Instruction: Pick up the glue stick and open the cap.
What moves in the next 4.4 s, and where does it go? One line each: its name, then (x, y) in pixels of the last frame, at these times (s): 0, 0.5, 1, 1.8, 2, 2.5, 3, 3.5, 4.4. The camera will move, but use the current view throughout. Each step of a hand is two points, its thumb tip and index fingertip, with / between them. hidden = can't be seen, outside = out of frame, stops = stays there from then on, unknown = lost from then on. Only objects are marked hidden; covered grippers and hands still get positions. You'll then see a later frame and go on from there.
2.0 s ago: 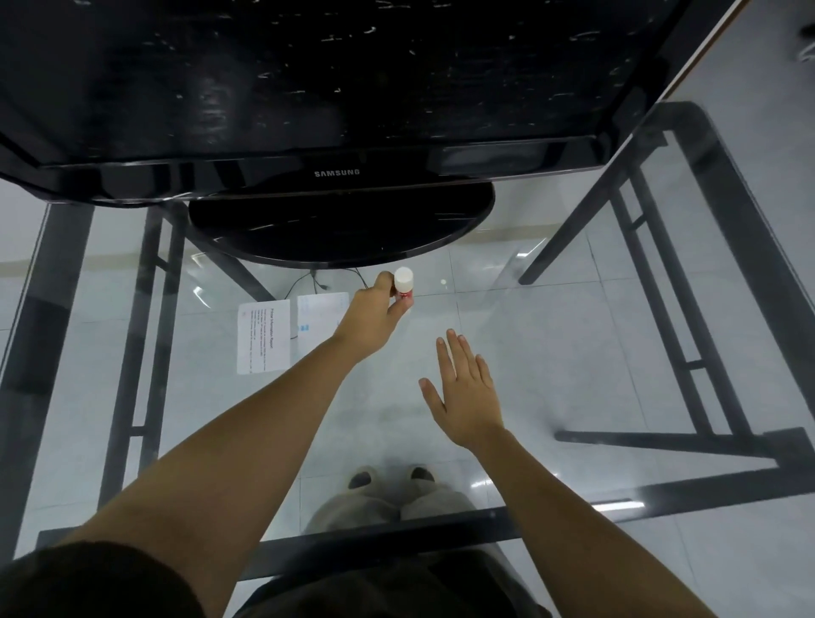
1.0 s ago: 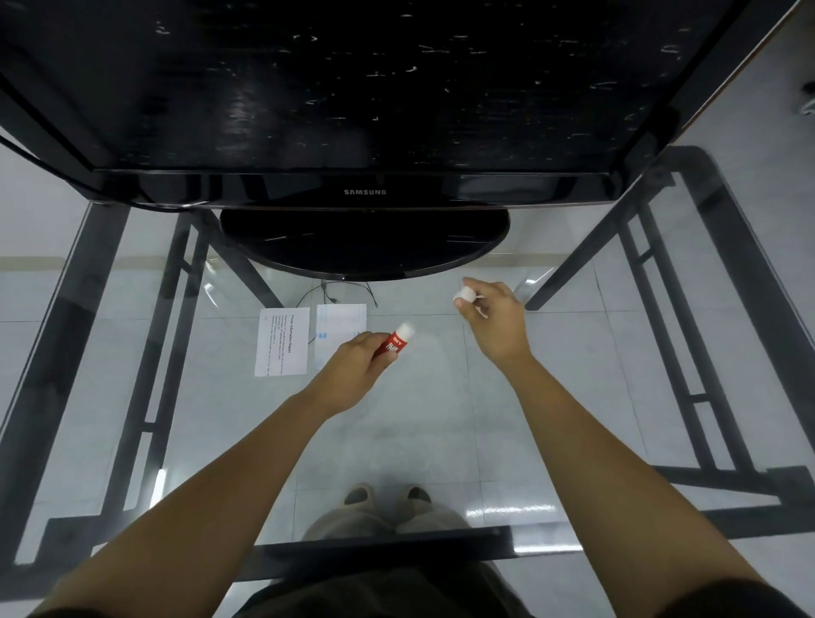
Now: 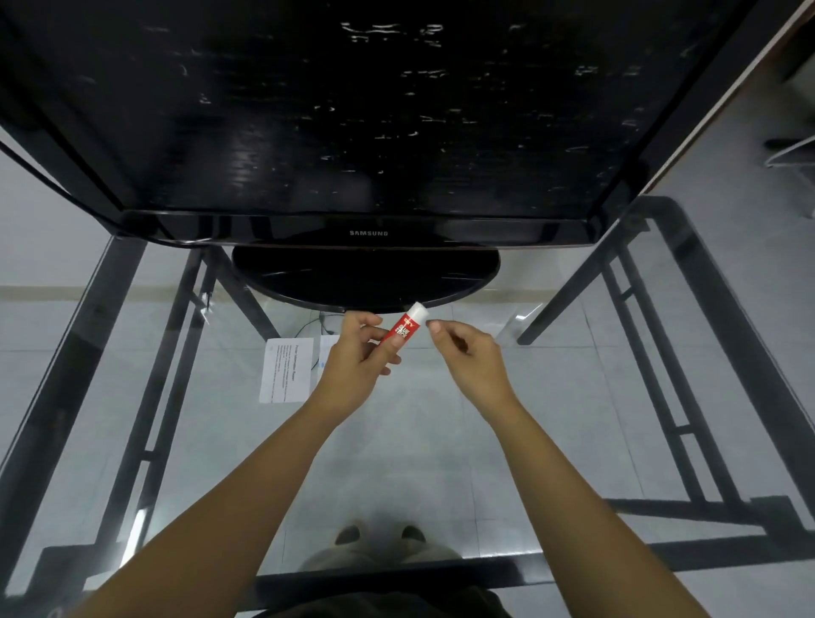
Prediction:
left hand: (398, 334)/(382, 319) (406, 353)/(396, 339) (393, 347)/(398, 341) (403, 364)/(392, 359) (396, 371)/(382, 355) (394, 365)/(386, 357) (390, 357)/(395, 349) (383, 349)/(391, 345) (387, 355)/(379, 345)
right hand: (430, 325)/(425, 324) (432, 316)/(422, 328) (423, 315)/(416, 335) (421, 318)/(411, 333) (414, 319)/(404, 335) (417, 322)/(409, 336) (420, 318)/(411, 330) (416, 315)/(409, 325) (413, 315)/(407, 325)

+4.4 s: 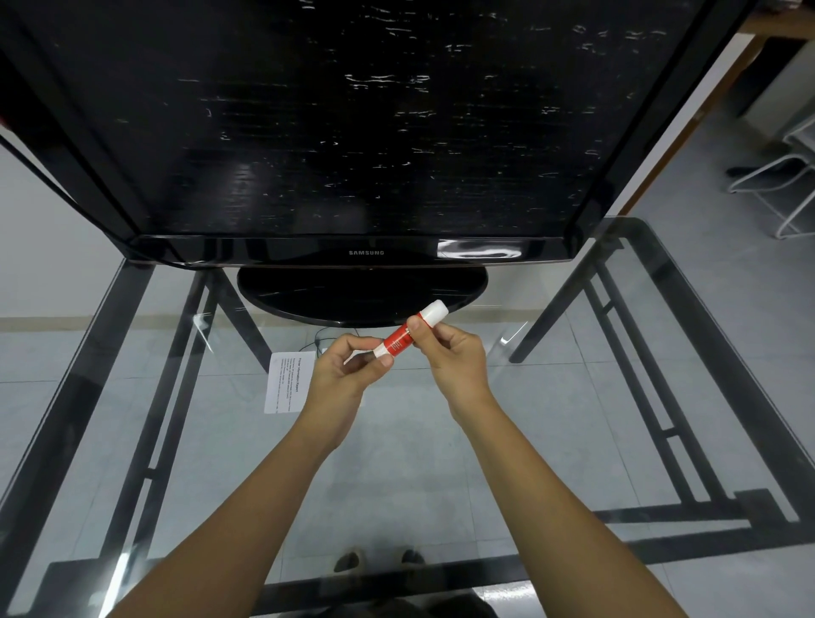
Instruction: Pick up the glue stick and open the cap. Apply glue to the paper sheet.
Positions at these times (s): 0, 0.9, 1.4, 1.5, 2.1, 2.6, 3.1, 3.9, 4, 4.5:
red and white glue stick: (406, 333) (402, 333) (332, 325) (313, 325) (300, 342) (330, 376) (328, 375) (336, 373) (341, 379) (341, 387)
white paper sheet with blue marks: (328, 360) (328, 360) (328, 360) (328, 360) (341, 370) (375, 389) stops
left hand: (389, 355)/(381, 346) (384, 354)/(378, 335) (311, 349)/(310, 336) (290, 349)/(292, 337) (278, 366)/(283, 357) (309, 388)/(311, 379) (301, 367)/(307, 364) (344, 378)/(342, 366) (347, 377)/(347, 371) (355, 398)/(347, 384)
right hand: (412, 316)/(406, 327) (404, 322)/(396, 330) (369, 357)/(380, 349) (348, 372)/(371, 358) (349, 396)/(366, 371) (385, 407)/(391, 380) (393, 406)/(393, 375) (393, 408)/(396, 373) (392, 407)/(396, 374) (387, 411)/(395, 373)

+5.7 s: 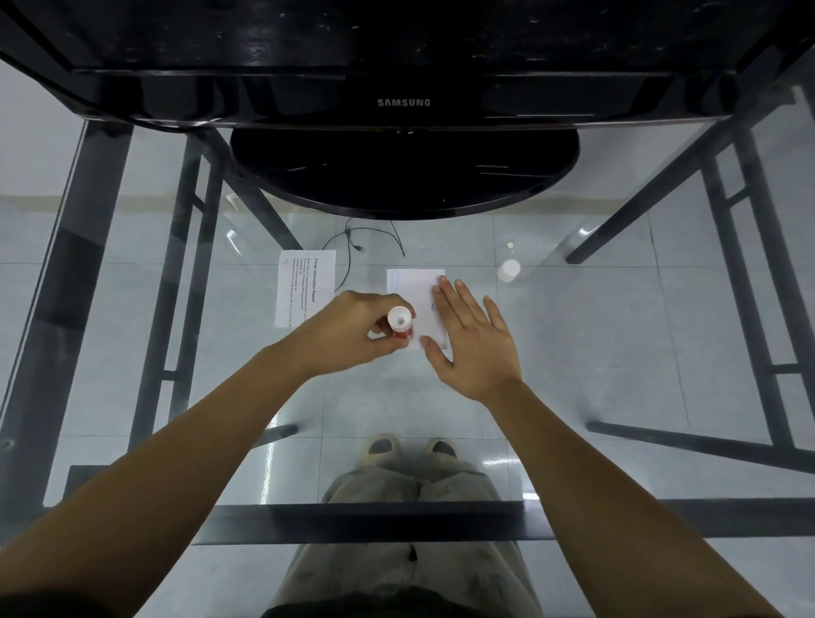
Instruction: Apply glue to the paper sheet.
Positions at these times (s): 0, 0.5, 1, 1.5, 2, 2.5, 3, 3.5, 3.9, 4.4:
red and white glue stick: (400, 324) (398, 307) (401, 309) (401, 295) (408, 295) (407, 281) (417, 272) (425, 264) (431, 254) (409, 295)
left hand: (405, 336)/(407, 317) (405, 327)/(406, 307) (408, 325)/(406, 305) (410, 314)/(409, 296) (417, 311)/(414, 291) (420, 304)/(415, 286) (427, 290)/(419, 271) (436, 282)/(429, 263) (443, 274)/(435, 254) (424, 317)/(419, 292)
right hand: (425, 334)/(439, 284) (426, 334)/(439, 284) (426, 333)/(439, 283) (424, 335)/(437, 299) (424, 334)/(436, 298) (423, 334)/(436, 300) (423, 335)/(440, 304) (425, 336)/(444, 309) (425, 337)/(445, 312) (448, 327)/(443, 302)

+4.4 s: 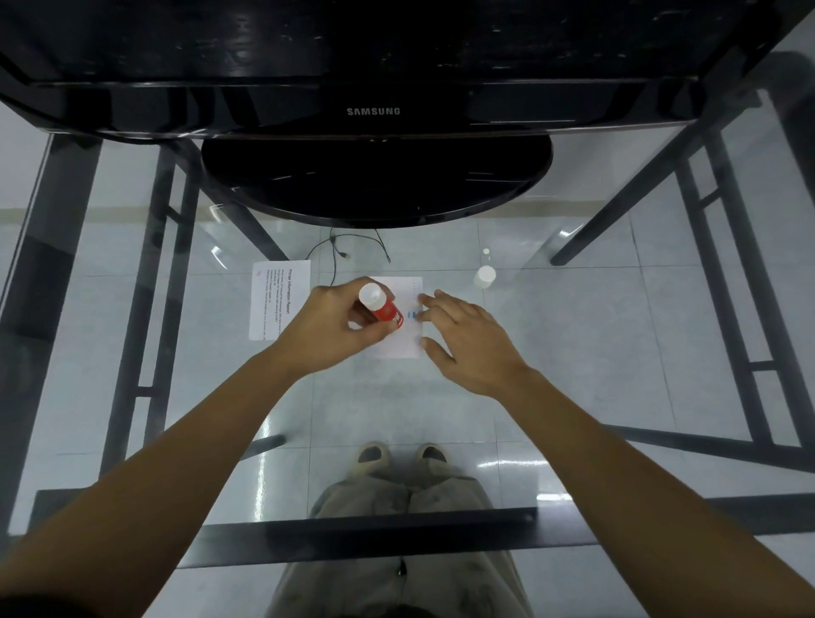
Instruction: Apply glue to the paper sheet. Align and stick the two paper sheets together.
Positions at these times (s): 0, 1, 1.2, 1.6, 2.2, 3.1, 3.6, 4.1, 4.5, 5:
red and white glue stick: (382, 306) (400, 319) (391, 300) (395, 300) (358, 302) (467, 237) (475, 244) stops
left hand: (397, 328)/(392, 302) (408, 334)/(407, 312) (408, 320)/(404, 300) (408, 319)/(404, 299) (361, 307)/(357, 299) (471, 258)/(465, 230) (472, 268)/(468, 236) (329, 304)/(332, 278) (283, 339)/(280, 315) (286, 344)/(282, 318)
right hand: (424, 337)/(419, 311) (419, 351)/(418, 305) (419, 352)/(416, 305) (418, 351)/(417, 304) (414, 344)/(418, 304) (456, 346)/(489, 304) (455, 346)/(488, 306) (440, 345)/(458, 316) (389, 349)/(430, 318) (390, 350)/(422, 316)

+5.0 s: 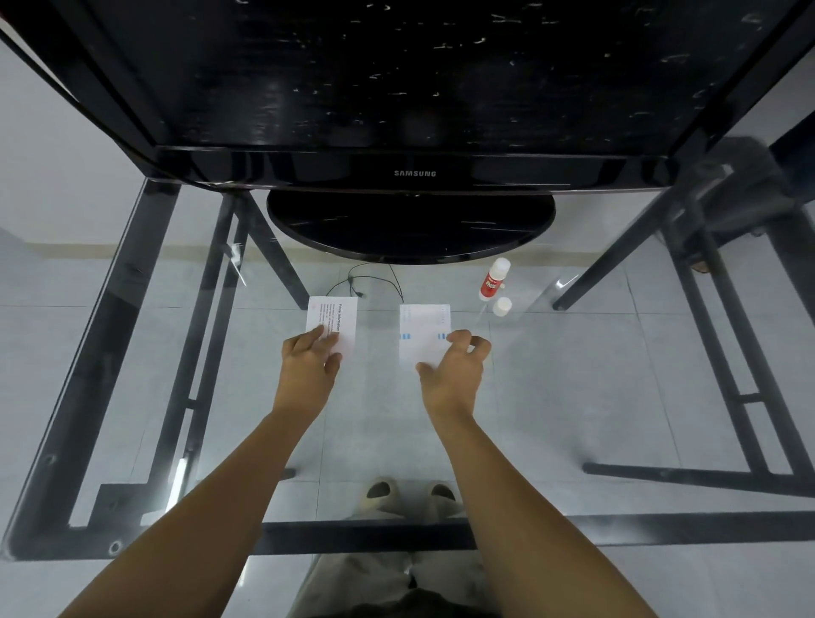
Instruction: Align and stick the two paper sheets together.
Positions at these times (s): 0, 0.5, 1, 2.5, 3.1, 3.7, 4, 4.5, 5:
white paper sheet with blue marks: (424, 336) (452, 334) (479, 326) (418, 348) stops
white paper sheet with black printed text: (331, 325) (375, 336) (418, 335) (421, 310) hidden hidden hidden hidden hidden
left hand: (332, 357)/(329, 336) (376, 368)/(374, 347) (424, 365)/(418, 343) (399, 325)/(395, 320) (391, 325)/(388, 309) stops
right hand: (422, 365)/(450, 337) (459, 360)/(469, 338) (484, 355)/(491, 347) (442, 336)/(449, 326) (441, 325)/(446, 321) (442, 324)/(448, 320) (443, 321)/(448, 318) (441, 323)/(447, 319) (426, 337)/(431, 310)

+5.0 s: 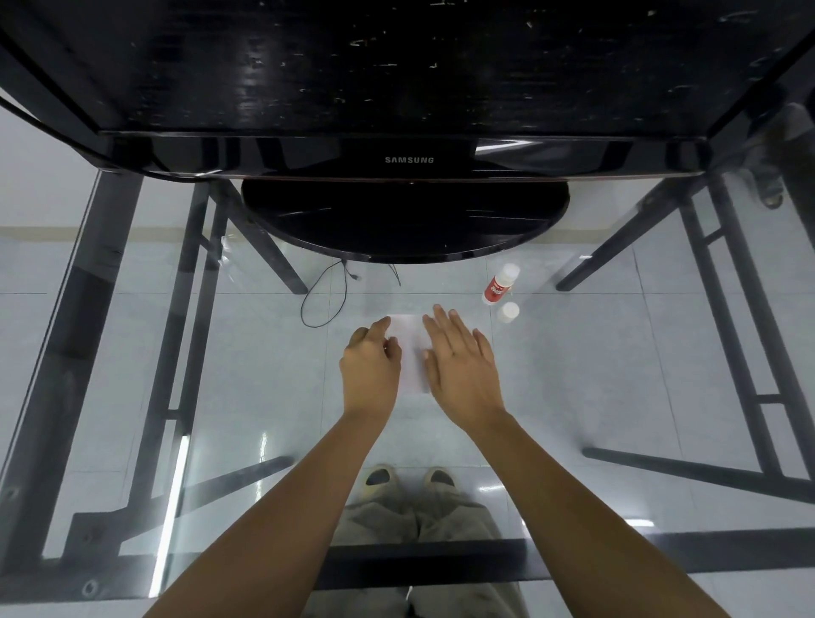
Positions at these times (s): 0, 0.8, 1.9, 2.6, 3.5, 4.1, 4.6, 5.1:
left hand: (384, 340)/(384, 318) (386, 378)/(378, 347) (409, 422)/(400, 362) (403, 395)/(398, 344) (404, 367)/(406, 326) (392, 357)/(387, 318) stops
right hand: (424, 348)/(429, 316) (421, 359)/(428, 317) (422, 359)/(429, 317) (424, 359)/(430, 317) (425, 359)/(430, 317) (423, 359)/(430, 318) (426, 410)/(416, 365) (442, 375)/(437, 332)

